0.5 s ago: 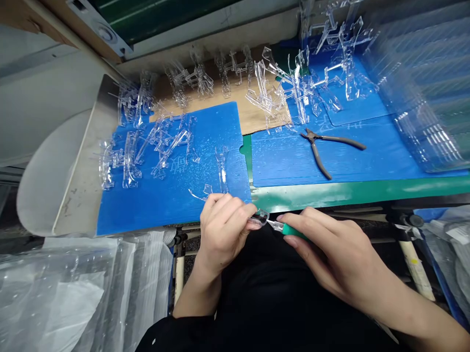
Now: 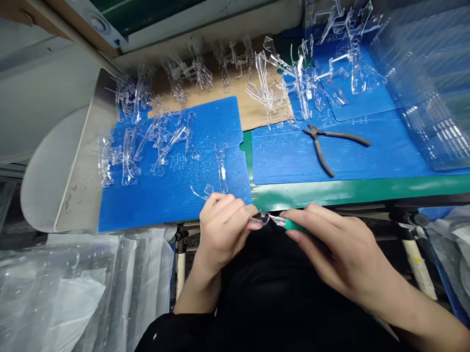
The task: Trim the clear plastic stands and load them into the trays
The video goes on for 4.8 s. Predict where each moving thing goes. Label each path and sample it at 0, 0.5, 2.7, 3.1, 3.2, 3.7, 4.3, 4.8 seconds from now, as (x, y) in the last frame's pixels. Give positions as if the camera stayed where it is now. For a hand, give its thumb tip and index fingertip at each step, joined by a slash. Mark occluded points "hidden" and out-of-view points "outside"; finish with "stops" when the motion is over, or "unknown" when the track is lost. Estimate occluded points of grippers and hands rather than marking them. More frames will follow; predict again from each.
green utility knife: (292, 226) (306, 224) hidden hidden hidden hidden (285, 214) (300, 196)
clear plastic stand: (235, 207) (268, 216) hidden hidden hidden hidden hidden hidden
clear plastic stand: (222, 169) (222, 169) hidden hidden hidden (265, 177) (242, 205) (251, 204)
left hand: (261, 222)/(256, 218) (279, 224)/(275, 218) unknown
right hand: (291, 232)/(282, 222) (276, 231)/(280, 225) unknown

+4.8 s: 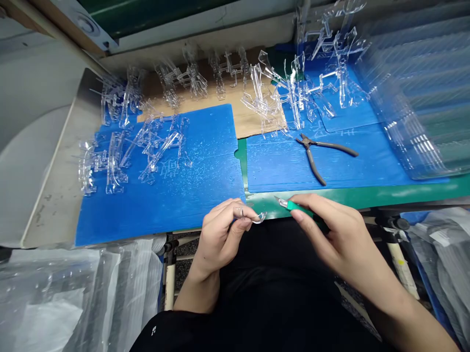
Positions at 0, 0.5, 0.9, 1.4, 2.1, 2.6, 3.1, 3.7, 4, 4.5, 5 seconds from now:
green utility knife: (295, 207) (296, 228) (301, 206) (286, 232) (286, 240) (290, 244) (287, 212) (312, 215) (303, 226) (310, 223) (302, 230)
clear plastic stand: (247, 215) (254, 219) (255, 215) (260, 231) (265, 239) (269, 242) (271, 246) (244, 206) (237, 196) (237, 198) (252, 223)
left hand: (249, 218)/(257, 221) (255, 221)/(263, 224) (257, 218)/(265, 225) (253, 233)/(266, 245) (259, 241)/(266, 253) (265, 245)/(267, 255) (265, 243)/(271, 254) (235, 193)/(219, 161) (225, 186)/(210, 161) (217, 192)/(202, 171) (260, 228)/(268, 226)
right hand: (293, 211)/(286, 207) (301, 237)/(294, 234) (302, 210)/(296, 209) (284, 243)/(272, 231) (292, 251)/(275, 245) (294, 254)/(277, 249) (290, 220)/(284, 219) (288, 216)/(283, 212) (280, 228)/(274, 228) (280, 220)/(279, 220) (279, 230)/(268, 231)

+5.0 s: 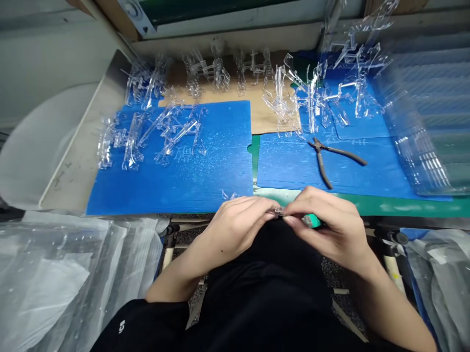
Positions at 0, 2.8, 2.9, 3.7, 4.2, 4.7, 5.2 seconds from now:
green utility knife: (311, 221) (374, 136) (393, 152) stops
dark cutting pliers: (330, 157) (330, 157) (330, 157) (345, 159) (289, 209) (268, 208) (273, 207)
clear plastic stand: hidden outside outside (266, 17) (247, 142) (251, 179) (256, 179)
clear plastic stand: hidden outside outside (327, 7) (308, 130) (306, 169) (309, 173)
clear plastic runner: hidden outside outside (291, 20) (275, 136) (279, 177) (283, 180)
right hand: (290, 217)/(281, 215) (391, 140)/(382, 140) (347, 148)/(364, 131) (356, 174)/(347, 169) (277, 227)/(277, 230) (261, 225)/(266, 229) (266, 226)/(270, 233)

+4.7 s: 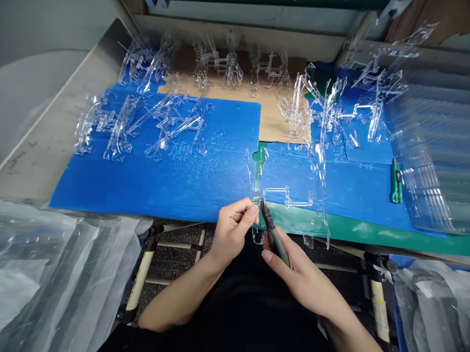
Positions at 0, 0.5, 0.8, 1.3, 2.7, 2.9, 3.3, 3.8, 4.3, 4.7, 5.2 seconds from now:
dark cutting pliers: (273, 233) (278, 233) (282, 233) (294, 226) (326, 242) (318, 241) (313, 240) (318, 243) (321, 245) (324, 243) (339, 229)
clear plastic stand: (256, 196) (261, 196) (267, 196) (282, 193) (251, 168) stops
clear plastic stand: (319, 194) (321, 197) (321, 197) (330, 194) (327, 200) (314, 201) (308, 203) (313, 204) (315, 207) (317, 210) (312, 202)
clear plastic runner: (287, 197) (290, 200) (293, 199) (306, 196) (334, 204) (327, 206) (323, 208) (325, 207) (326, 211) (328, 216) (297, 191)
left hand: (255, 204)/(252, 226) (261, 206)/(256, 227) (267, 205)/(260, 227) (285, 199)/(269, 221) (344, 202)/(311, 209) (327, 201)/(301, 209) (320, 203)/(294, 211) (324, 204)/(298, 211) (323, 210)/(301, 215) (326, 212)/(303, 218) (321, 196)/(299, 203)
right hand: (261, 248)/(264, 251) (266, 250)/(268, 256) (269, 249)/(274, 257) (281, 237)/(282, 248) (309, 257)/(304, 261) (301, 256)/(297, 261) (296, 255)/(295, 261) (301, 260)/(298, 265) (303, 263)/(302, 268) (305, 262)/(303, 269) (315, 240)/(311, 251)

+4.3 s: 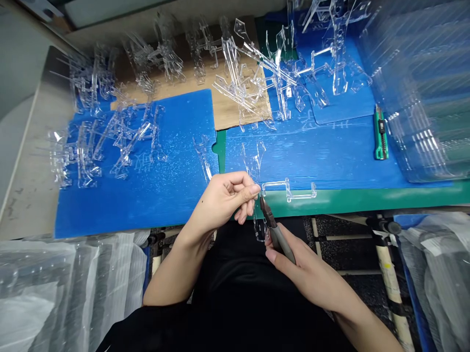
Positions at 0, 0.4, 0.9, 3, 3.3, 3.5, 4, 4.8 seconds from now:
green utility knife: (380, 134) (380, 134) (380, 134) (376, 116) (304, 165) (282, 195) (257, 228) (266, 214)
dark cutting pliers: (275, 228) (276, 226) (281, 209) (309, 151) stops
clear plastic stand: (206, 163) (206, 163) (206, 163) (175, 177) (206, 201) (207, 208) (213, 220) (224, 231)
clear plastic stand: (257, 191) (260, 194) (265, 184) (254, 164) stops
clear plastic runner: (288, 190) (291, 195) (261, 174) hidden hidden hidden hidden hidden
left hand: (268, 192)/(251, 201) (271, 193)/(254, 203) (276, 175)/(258, 188) (176, 189)/(170, 181) (197, 212)/(206, 206) (201, 216)/(210, 212) (217, 224)/(222, 222) (225, 238)/(229, 241)
right hand: (264, 248)/(269, 252) (266, 247)/(270, 253) (271, 224)/(278, 234) (355, 127)/(373, 115) (295, 177)/(294, 175) (276, 199)/(273, 198) (257, 233)/(242, 218) (264, 218)/(249, 210)

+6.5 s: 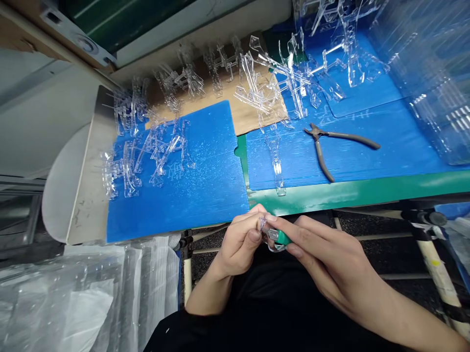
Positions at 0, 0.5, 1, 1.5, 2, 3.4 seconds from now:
green utility knife: (282, 239) (285, 228) (325, 229) (307, 226) (253, 255) (220, 289)
clear plastic stand: (268, 235) (268, 227) (249, 222) (226, 216) (177, 236) (154, 268)
left hand: (260, 236)/(269, 248) (261, 228)/(272, 244) (244, 229)/(269, 230) (204, 211)/(202, 189) (161, 243)/(114, 207) (141, 264)/(107, 249)
right hand: (292, 244)/(265, 218) (290, 232)/(270, 207) (294, 224)/(287, 207) (276, 227)/(275, 225) (229, 266)/(239, 265) (198, 296)/(214, 296)

